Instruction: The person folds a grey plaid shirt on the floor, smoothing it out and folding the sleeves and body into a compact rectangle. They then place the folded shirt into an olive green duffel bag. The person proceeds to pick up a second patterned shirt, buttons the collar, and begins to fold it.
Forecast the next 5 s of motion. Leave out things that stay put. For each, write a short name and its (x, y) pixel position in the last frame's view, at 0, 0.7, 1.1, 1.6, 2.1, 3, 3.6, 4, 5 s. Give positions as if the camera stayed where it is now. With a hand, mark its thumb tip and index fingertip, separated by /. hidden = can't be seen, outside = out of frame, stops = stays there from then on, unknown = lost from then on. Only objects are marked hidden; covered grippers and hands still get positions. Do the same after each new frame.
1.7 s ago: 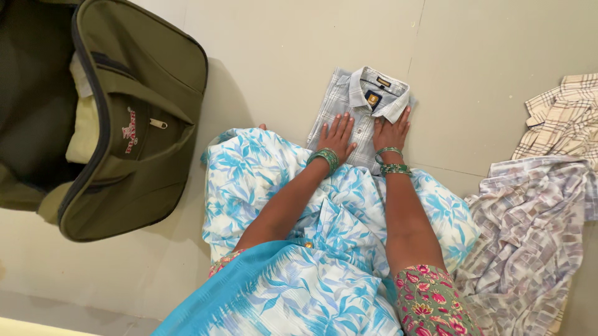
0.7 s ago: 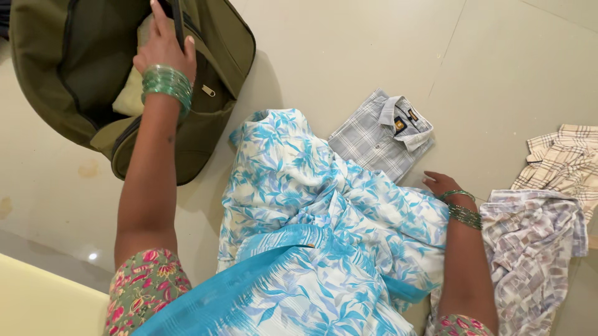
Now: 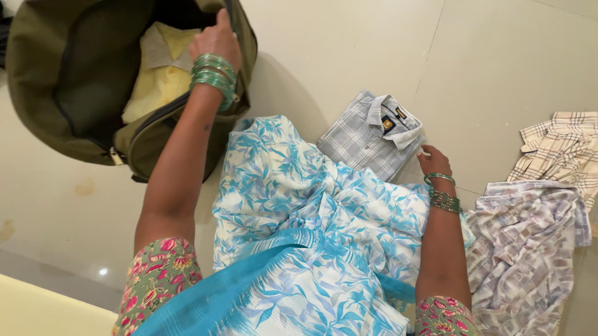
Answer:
grey plaid shirt: (371, 138) (371, 138) (377, 153) (397, 170) (407, 179) (445, 180) outside (478, 50) (365, 68)
olive green duffel bag: (136, 75) (280, 51) (315, 50) (338, 65) (355, 87) stops
left hand: (233, 35)/(219, 10) (362, 81)/(377, 52) (379, 108)/(403, 76) (402, 137)/(426, 116) (392, 156)/(413, 142) (399, 178)/(389, 158) (515, 99)/(505, 56) (395, 7)/outside (315, 52)/(310, 37)
right hand: (418, 154)/(422, 147) (415, 135)/(437, 122) (393, 136)/(409, 124) (421, 165)/(427, 162) (426, 175)/(431, 171) (477, 192)/(486, 183) (560, 117)/(593, 110) (499, 37)/(518, 28) (411, 66)/(416, 53)

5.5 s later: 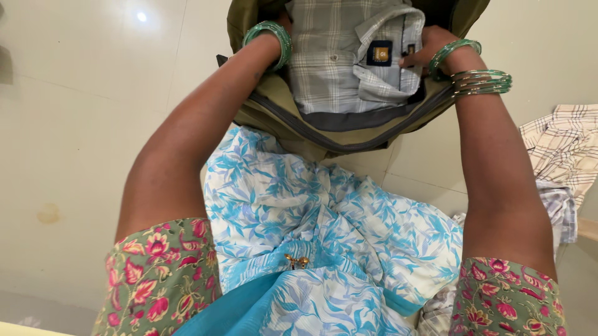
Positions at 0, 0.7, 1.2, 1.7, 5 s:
grey plaid shirt: (350, 58) (347, 63) (347, 66) (347, 69) (110, 88)
left hand: (283, 45)/(280, 33) (314, 95)/(346, 41) (342, 68)/(347, 39) (334, 82)/(349, 36) unknown
right hand: (405, 68)/(414, 47) (383, 79)/(367, 30) (376, 74)/(369, 12) (381, 71)/(378, 8) (209, 147)/(168, 129)

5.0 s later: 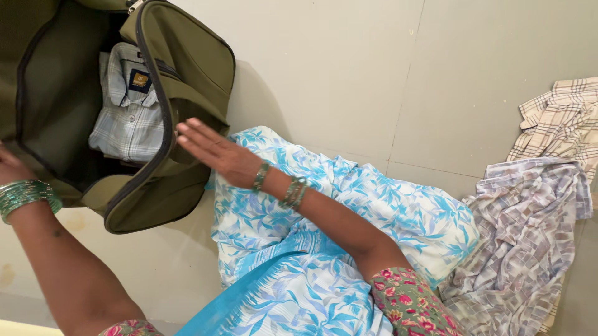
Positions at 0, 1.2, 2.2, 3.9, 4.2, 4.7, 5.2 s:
white and mauve patterned shirt: (519, 243) (541, 247) (577, 255) (475, 102) (407, 96) (437, 121) hidden
right hand: (221, 149)/(183, 135) (507, 242)/(542, 250) (539, 187)/(530, 172) outside (354, 122)/(351, 101) (391, 124)/(393, 113) (417, 130)/(432, 113)

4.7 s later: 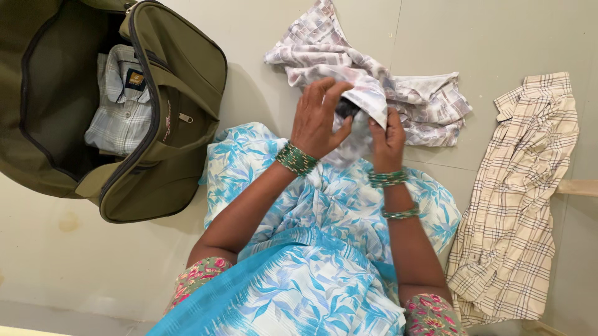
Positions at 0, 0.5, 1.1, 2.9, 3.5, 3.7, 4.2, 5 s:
white and mauve patterned shirt: (360, 89) (364, 101) (347, 97) (398, 20) (348, 59) stops
left hand: (347, 118)/(346, 87) (284, 66)/(297, 43) (220, 38)/(238, 9) (249, 12)/outside (292, 110)/(288, 107) (289, 104)/(286, 104) (290, 100)/(286, 98) (298, 118)/(299, 110)
right hand: (368, 122)/(370, 111) (391, 126)/(404, 110) (458, 117)/(460, 111) (520, 75)/(536, 54) (427, 145)/(430, 145) (436, 137)/(435, 144) (439, 137)/(445, 130) (424, 150)/(425, 141)

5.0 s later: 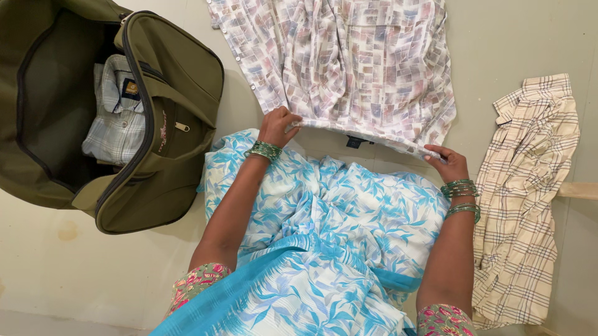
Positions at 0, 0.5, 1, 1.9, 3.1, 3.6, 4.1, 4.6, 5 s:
white and mauve patterned shirt: (348, 65) (344, 73) (347, 72) (341, 64) (340, 65) (341, 66) (337, 61) (347, 111) (338, 95)
left hand: (298, 128)/(299, 120) (304, 126)/(305, 122) (304, 127)/(304, 124) (295, 114)/(294, 111) (290, 111)/(290, 107) (297, 120)/(295, 117) (276, 103)/(282, 94) (274, 95)/(273, 87) (299, 107)/(297, 103)
right hand: (426, 159)/(428, 149) (413, 144)/(417, 134) (315, 127)/(312, 119) (409, 134)/(408, 125) (411, 152)/(416, 138) (430, 151)/(434, 148) (486, 143)/(489, 140) (502, 144)/(507, 149) (425, 117)/(430, 121)

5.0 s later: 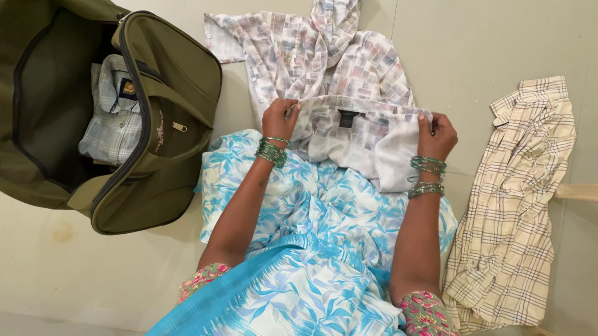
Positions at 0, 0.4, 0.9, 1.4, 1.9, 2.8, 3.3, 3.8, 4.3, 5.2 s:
white and mauve patterned shirt: (336, 93) (332, 79) (327, 84) (327, 85) (325, 86) (326, 86) (328, 85) stops
left hand: (298, 105)/(296, 101) (334, 110)/(327, 109) (346, 131)/(343, 121) (348, 131)/(344, 124) (347, 136)/(349, 128) (347, 140)/(346, 133) (344, 138)/(344, 130) (347, 135)/(345, 132) (343, 134)/(342, 129) (341, 137)/(342, 138)
right hand: (423, 116)/(428, 119) (393, 99)/(399, 97) (355, 127)/(357, 121) (354, 130)/(356, 124) (356, 136)/(361, 133) (351, 139)/(355, 138) (352, 139)/(354, 134) (350, 139)/(352, 135) stops

